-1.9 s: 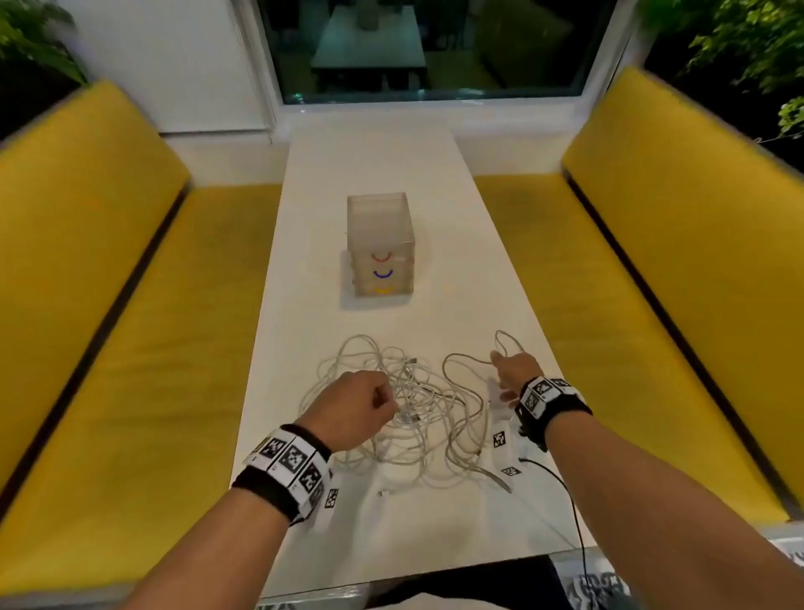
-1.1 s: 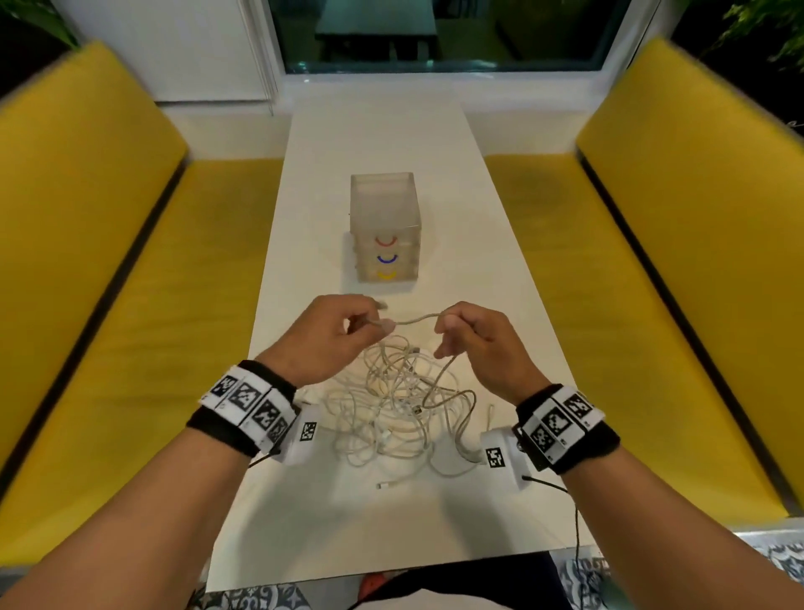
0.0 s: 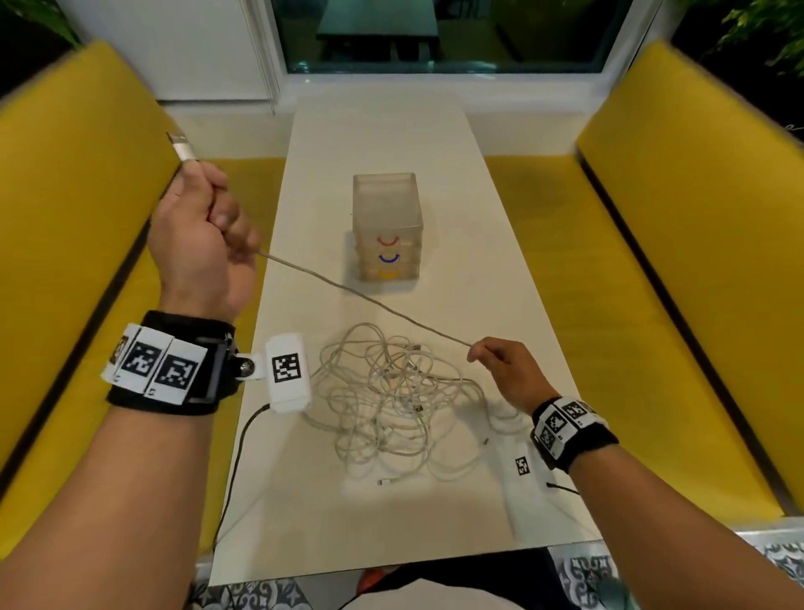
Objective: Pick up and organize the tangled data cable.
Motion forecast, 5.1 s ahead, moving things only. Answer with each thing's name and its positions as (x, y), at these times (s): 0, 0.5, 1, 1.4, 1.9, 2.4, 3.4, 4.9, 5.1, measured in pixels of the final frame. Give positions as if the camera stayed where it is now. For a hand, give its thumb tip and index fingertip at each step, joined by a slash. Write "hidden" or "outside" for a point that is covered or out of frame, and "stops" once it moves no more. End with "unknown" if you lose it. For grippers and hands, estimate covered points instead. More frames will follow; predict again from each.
grey braided USB cable: (421, 326) (409, 349) (424, 328) (410, 278) (409, 234) (327, 255) (446, 317) (504, 306) (474, 285)
bunch of white data cables: (389, 400) (389, 400) (389, 400) (389, 400) (389, 400) (389, 400) (387, 393) (401, 372) (399, 375)
left hand: (197, 170)/(222, 187) (410, 291)/(399, 300) (375, 238)/(343, 280) (302, 182)/(288, 244) (390, 254)/(374, 232) (405, 270)/(417, 295) (314, 244)/(324, 291) (388, 276)/(404, 272) (379, 263)/(397, 271)
right hand: (476, 350)/(471, 365) (436, 317)/(432, 333) (469, 321)/(468, 336) (489, 348)/(485, 363) (465, 290)/(453, 304) (434, 305)/(428, 325) (413, 425)/(393, 425) (399, 284)/(403, 289) (391, 291)/(393, 290)

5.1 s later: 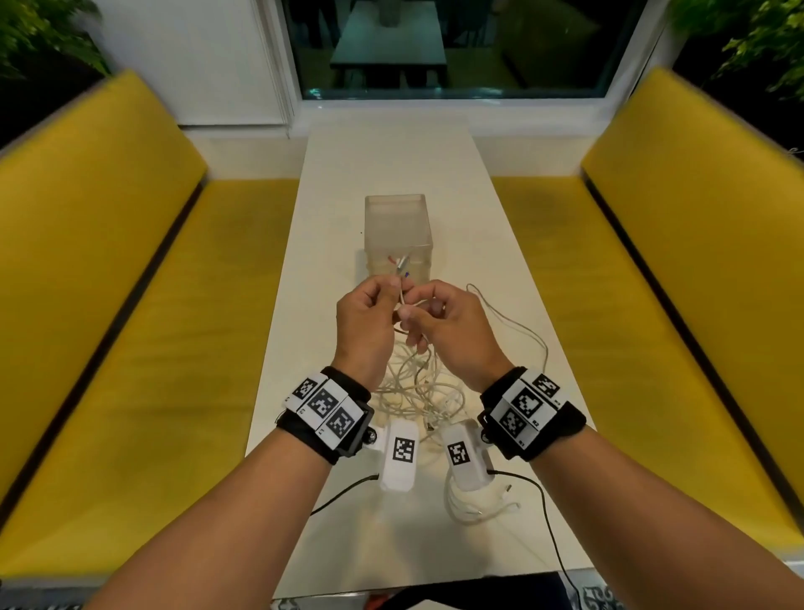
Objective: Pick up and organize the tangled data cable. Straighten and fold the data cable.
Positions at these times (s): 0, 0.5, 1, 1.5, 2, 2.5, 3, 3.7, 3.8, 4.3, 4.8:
grey braided USB cable: (484, 303) (451, 325) (469, 291) (465, 298) (440, 319) (442, 335) (465, 310) (446, 333) (439, 336) (440, 339) (437, 328)
bunch of white data cables: (415, 390) (410, 385) (423, 390) (423, 394) (408, 399) (409, 397) (417, 407) (411, 400) (407, 402) (415, 403) (416, 400)
left hand: (391, 281)/(409, 289) (328, 236)/(346, 248) (399, 266)/(402, 293) (395, 276)/(373, 283) (321, 205)/(286, 223) (355, 218)/(332, 251) (460, 332)/(423, 336) (357, 211)/(345, 233) (353, 204)/(338, 229) (333, 282)/(337, 272) (336, 270)/(327, 259)
right hand: (403, 308)/(404, 308) (415, 394)/(423, 423) (444, 305)/(441, 332) (445, 326)/(440, 346) (444, 389)/(439, 408) (444, 362)/(429, 383) (437, 364)/(426, 379) (437, 369)/(450, 399) (435, 381)/(443, 412) (550, 323)/(533, 324) (532, 334)/(519, 314)

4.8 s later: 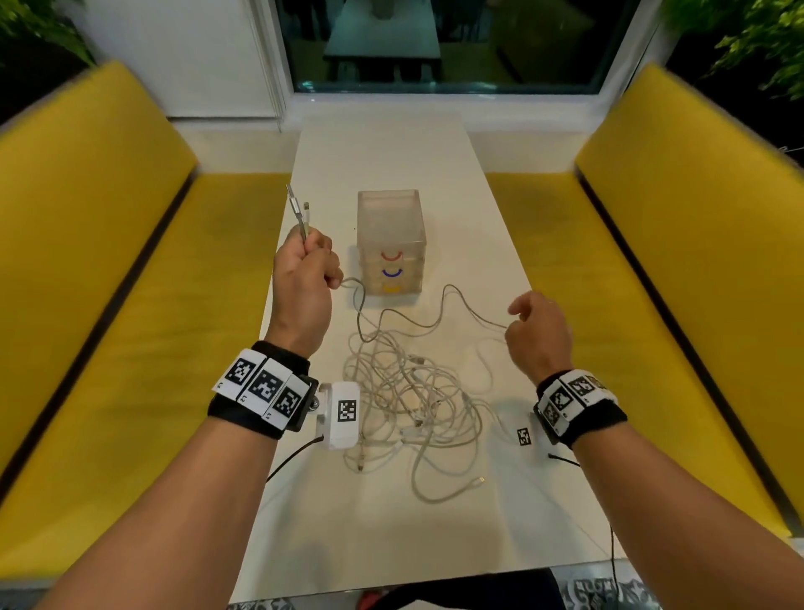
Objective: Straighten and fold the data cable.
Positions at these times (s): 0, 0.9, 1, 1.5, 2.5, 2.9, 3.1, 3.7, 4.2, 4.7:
grey braided USB cable: (430, 326) (427, 326) (428, 329) (478, 311) (471, 304) (439, 326) (435, 345) (371, 336) (364, 347) (355, 327)
left hand: (328, 267)/(317, 256) (340, 242)/(347, 270) (346, 244)/(351, 272) (375, 242)/(402, 276) (406, 282)/(424, 306) (315, 225)/(337, 244) (282, 215)/(307, 238) (336, 214)/(334, 248) (398, 245)/(364, 268) (352, 204)/(351, 240)
right hand: (525, 331)/(512, 312) (450, 373)/(453, 365) (444, 355)/(452, 379) (402, 284)/(397, 299) (411, 303)/(404, 321) (420, 354)/(446, 380) (433, 373)/(459, 397) (420, 252)/(410, 272) (385, 297)/(373, 308) (385, 301)/(369, 315)

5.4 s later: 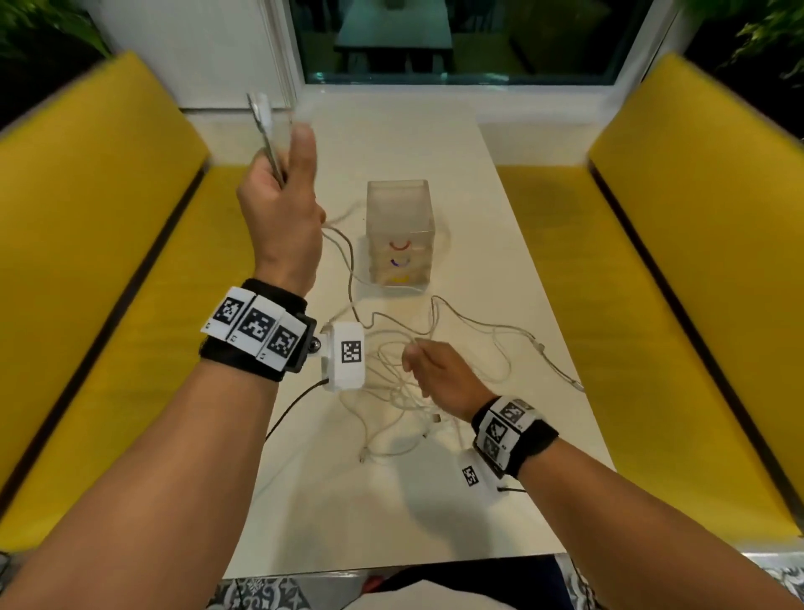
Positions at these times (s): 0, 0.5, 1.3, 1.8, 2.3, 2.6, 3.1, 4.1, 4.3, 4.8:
grey braided USB cable: (418, 333) (398, 331) (433, 310) (429, 329) (432, 333) (431, 330) (415, 330) (394, 334) (387, 332) (401, 326)
bunch of white data cables: (396, 384) (410, 379) (406, 380) (425, 376) (430, 375) (423, 351) (416, 368) (420, 369) (422, 375) (420, 367)
left hand: (304, 126)/(303, 170) (422, 230)/(394, 265) (342, 145)/(333, 184) (334, 186)/(338, 216) (347, 219)/(350, 243) (353, 225)/(356, 252) (394, 234)/(408, 259) (373, 222)/(399, 251) (354, 208)/(375, 261) (407, 229)/(404, 248)
right hand: (410, 344)/(410, 373) (411, 261)/(395, 285) (409, 340)/(409, 358) (503, 302)/(539, 277) (426, 442)/(419, 431) (395, 402)/(391, 396) (416, 235)/(404, 229) (393, 262)/(388, 268) (376, 298)/(382, 285) (399, 249)/(399, 262)

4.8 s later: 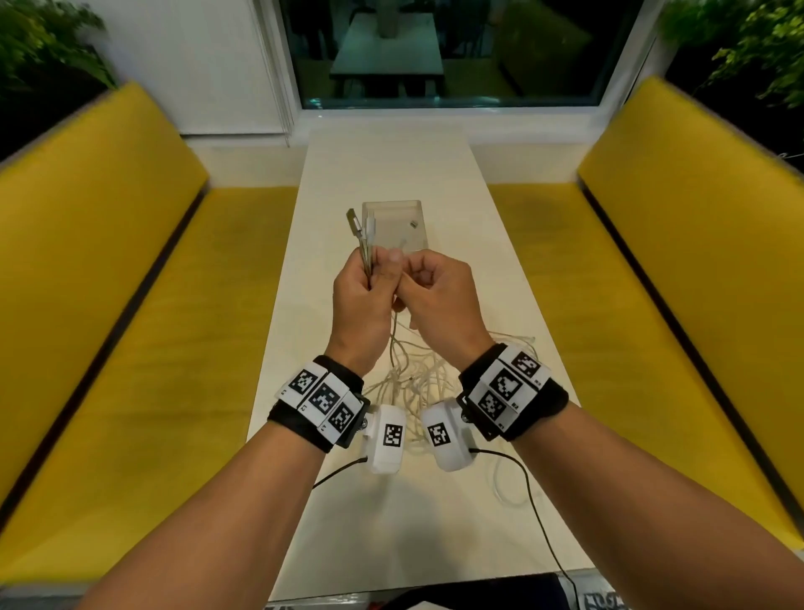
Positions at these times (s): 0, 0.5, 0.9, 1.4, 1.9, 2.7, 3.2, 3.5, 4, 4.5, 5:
grey braided USB cable: (394, 343) (389, 354) (423, 349) (393, 351) (387, 365) (398, 358) (394, 370) (397, 367) (416, 362) (408, 365) (403, 367)
bunch of white data cables: (415, 384) (421, 386) (418, 407) (415, 391) (408, 387) (400, 390) (402, 396) (404, 395) (409, 382) (416, 390) (416, 395)
left hand: (399, 250)/(397, 267) (356, 239)/(378, 260) (288, 200)/(312, 225) (278, 186)/(301, 217) (401, 273)/(390, 287) (320, 184)/(320, 197) (450, 306)/(412, 320) (420, 310)/(408, 325) (361, 236)/(381, 239) (389, 265)/(405, 273) (393, 255)/(370, 272)
right hand: (392, 269)/(392, 282) (383, 295)/(382, 316) (406, 374)/(421, 396) (414, 354)/(414, 371) (414, 271)/(405, 297) (409, 373)/(400, 398) (397, 320)/(386, 322) (405, 323)/(402, 348) (403, 385)/(395, 389) (445, 305)/(454, 265) (470, 257)/(462, 255)

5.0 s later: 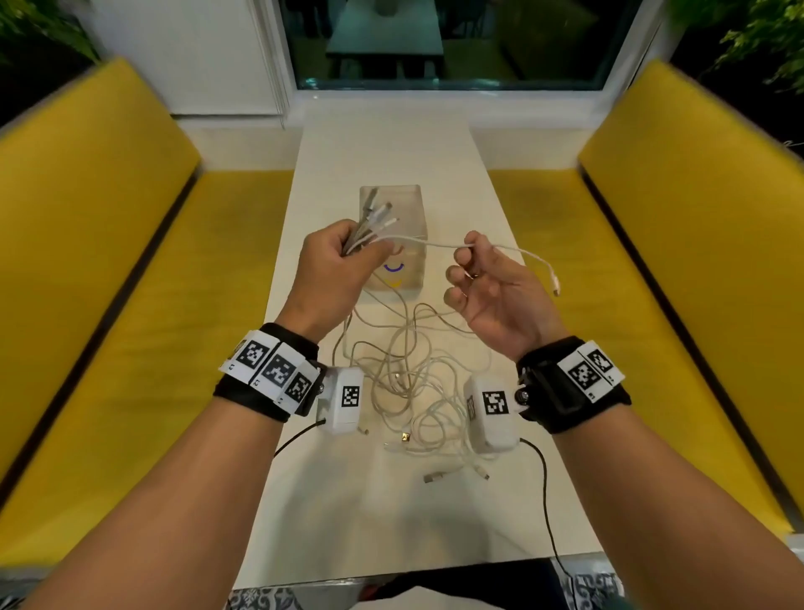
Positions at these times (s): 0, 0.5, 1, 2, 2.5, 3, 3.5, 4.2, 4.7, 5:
grey braided USB cable: (402, 355) (402, 351) (402, 345) (395, 345) (392, 346) (392, 345) (389, 339) (405, 330) (378, 336) (462, 320)
left hand: (392, 240)/(369, 257) (339, 215)/(351, 237) (330, 227)/(332, 239) (317, 232)/(322, 244) (314, 232)/(321, 244) (314, 235)/(322, 249) (340, 226)/(351, 245) (386, 237)/(403, 248) (355, 204)/(375, 223) (331, 185)/(352, 209)
right hand: (471, 242)/(463, 241) (490, 249)/(508, 248) (457, 346)/(452, 316) (414, 418)/(399, 409) (402, 428)/(399, 425) (406, 439)/(402, 428) (415, 287)/(418, 283) (396, 236)/(390, 238) (371, 287)/(373, 287) (364, 305)/(374, 337)

